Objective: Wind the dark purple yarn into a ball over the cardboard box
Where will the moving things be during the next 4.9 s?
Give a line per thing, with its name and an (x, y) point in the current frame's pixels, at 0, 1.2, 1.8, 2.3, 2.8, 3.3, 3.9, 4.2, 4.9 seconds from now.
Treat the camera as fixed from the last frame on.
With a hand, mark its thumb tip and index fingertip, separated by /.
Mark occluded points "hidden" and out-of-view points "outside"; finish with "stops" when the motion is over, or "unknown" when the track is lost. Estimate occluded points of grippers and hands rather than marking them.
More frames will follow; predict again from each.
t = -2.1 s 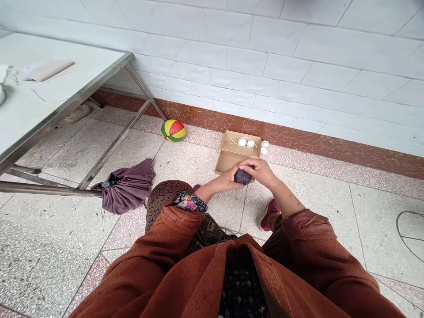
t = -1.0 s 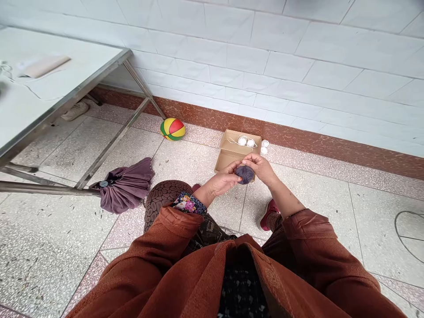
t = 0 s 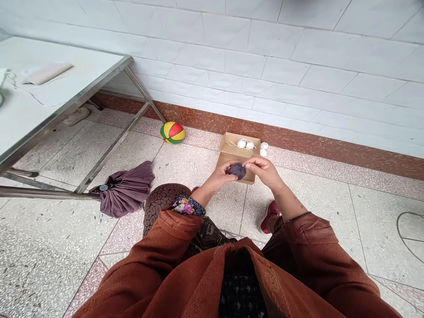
large dark purple yarn ball: (237, 170) (233, 166) (238, 166) (236, 170) (242, 176) (228, 165) (243, 174) (232, 162) (243, 174)
left hand: (240, 179)/(242, 164) (239, 173)/(235, 160) (239, 173)/(239, 159) (238, 177)/(236, 157) (243, 181)/(247, 167) (230, 164)/(229, 161) (241, 179)/(244, 156) (233, 167)/(230, 152) (242, 182)/(246, 159)
right hand: (245, 164)/(244, 167) (238, 182)/(238, 184) (240, 169)/(239, 172) (245, 171)/(245, 174) (250, 163)/(250, 167) (236, 191)/(238, 194) (243, 163)/(245, 168) (234, 176)/(236, 179) (244, 165)/(244, 170)

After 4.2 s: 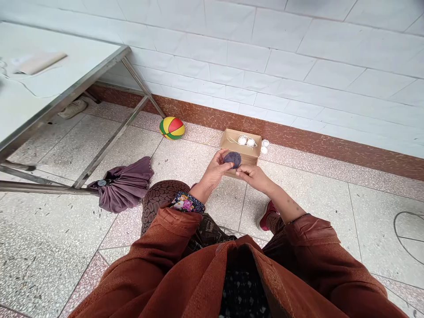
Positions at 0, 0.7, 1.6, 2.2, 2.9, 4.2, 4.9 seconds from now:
large dark purple yarn ball: (232, 160) (244, 172) (242, 174) (235, 159) (248, 175) (246, 173) (230, 160)
left hand: (234, 164)/(231, 149) (243, 180)/(247, 157) (243, 181)/(244, 156) (235, 167)/(236, 153) (244, 179)/(249, 160) (241, 174)/(250, 160) (231, 161)/(229, 156)
right hand: (234, 173)/(237, 177) (245, 162)/(244, 167) (256, 160)/(253, 162) (239, 169)/(237, 172) (251, 159)/(251, 163) (250, 159)/(250, 164) (236, 176)/(235, 178)

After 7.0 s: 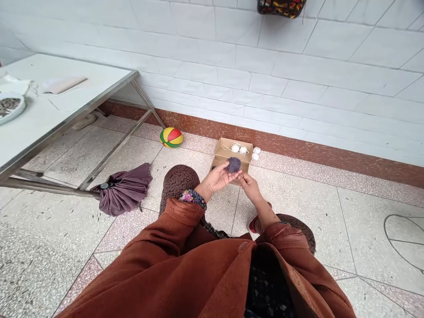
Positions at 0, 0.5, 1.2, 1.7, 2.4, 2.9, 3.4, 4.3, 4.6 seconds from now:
large dark purple yarn ball: (233, 165) (232, 178) (214, 174) (204, 178) (223, 184) (206, 181) (213, 197) (207, 196) (210, 207)
left hand: (229, 163)/(234, 162) (235, 176)/(236, 176) (211, 170)/(217, 171) (205, 177)/(210, 173) (221, 190)/(228, 177) (210, 185)/(210, 175) (209, 198)/(219, 187) (210, 204)/(209, 187) (208, 219)/(214, 194)
right hand: (237, 177)/(237, 181) (235, 187)/(234, 189) (222, 180)/(224, 184) (205, 192)/(205, 194) (230, 177)/(228, 179) (209, 201)/(208, 204) (223, 184)/(223, 188) (205, 215)/(204, 217) (221, 188)/(222, 193)

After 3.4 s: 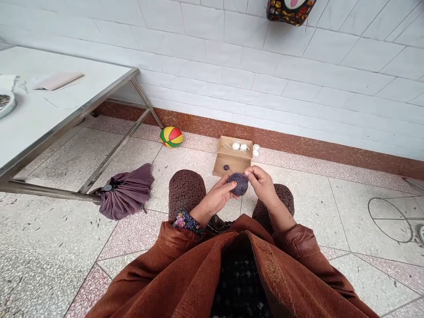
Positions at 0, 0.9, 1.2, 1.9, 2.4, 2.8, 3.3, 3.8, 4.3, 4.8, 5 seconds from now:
large dark purple yarn ball: (238, 184) (232, 183) (240, 190) (230, 179) (234, 168) (228, 172) (240, 181) (226, 172) (238, 184) (223, 173) (226, 176)
left hand: (237, 183)/(241, 175) (237, 189)/(232, 175) (241, 200)/(240, 180) (234, 188)/(229, 172) (235, 174)/(230, 159) (234, 178)/(226, 166) (242, 191)/(239, 172) (230, 177)/(223, 165) (239, 195)/(239, 176) (228, 179)/(220, 166) (230, 183)/(223, 169)
right hand: (245, 172)/(244, 176) (238, 196)/(236, 200) (246, 175)/(245, 180) (236, 193)/(232, 195) (235, 176)/(233, 180) (233, 195)/(229, 197) (242, 167)/(241, 171) (228, 195)/(227, 198) (242, 162)/(241, 165) (225, 199)/(224, 202) (232, 190)/(230, 193)

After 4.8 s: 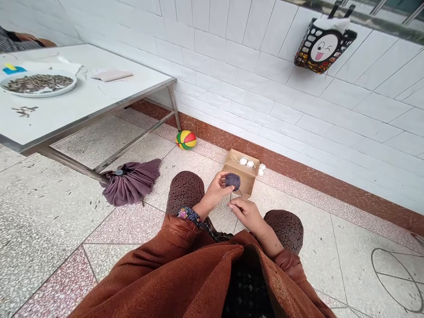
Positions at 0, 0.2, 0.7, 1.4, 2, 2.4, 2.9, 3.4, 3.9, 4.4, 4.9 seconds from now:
large dark purple yarn ball: (232, 182) (235, 186) (240, 188) (243, 196) (236, 185) (242, 197) (235, 186) (241, 197) (246, 202) (248, 211) (236, 192)
left hand: (236, 188)/(231, 175) (237, 192)/(233, 179) (240, 196)/(237, 180) (243, 204)/(243, 188) (236, 190)/(233, 178) (243, 205)/(242, 189) (234, 190)/(233, 179) (245, 207)/(242, 190) (244, 198)/(246, 195) (246, 211)/(253, 195) (237, 195)/(238, 185)
right hand: (230, 206)/(228, 210) (240, 198)/(237, 201) (241, 190)/(239, 193) (249, 184)/(245, 186) (237, 204)/(232, 205) (247, 190)/(244, 193) (241, 199)/(238, 201) (245, 192)/(244, 195) (250, 191)/(251, 195) (249, 193)/(250, 197) (245, 199)/(244, 203)

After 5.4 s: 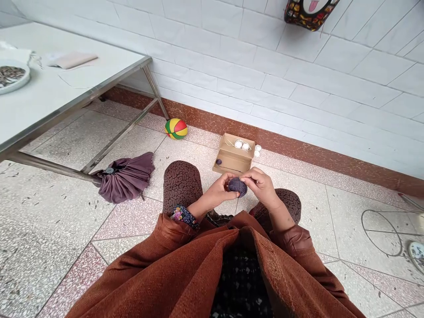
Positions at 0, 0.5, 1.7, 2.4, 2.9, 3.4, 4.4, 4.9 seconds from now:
large dark purple yarn ball: (237, 187) (229, 175) (228, 178) (229, 177) (227, 179) (227, 177) (230, 180) (225, 177)
left hand: (241, 195)/(238, 181) (232, 180)/(225, 170) (231, 180)/(228, 174) (227, 174)/(230, 172) (230, 178)/(229, 175) (224, 172)/(229, 171) (228, 174)/(233, 173) (229, 177)/(226, 172)
right hand: (241, 178)/(240, 182) (232, 190)/(230, 194) (235, 195)/(232, 198) (236, 184)/(235, 188) (237, 182)/(235, 185) (237, 180)/(235, 185) (235, 179)/(235, 184) (230, 191)/(229, 194)

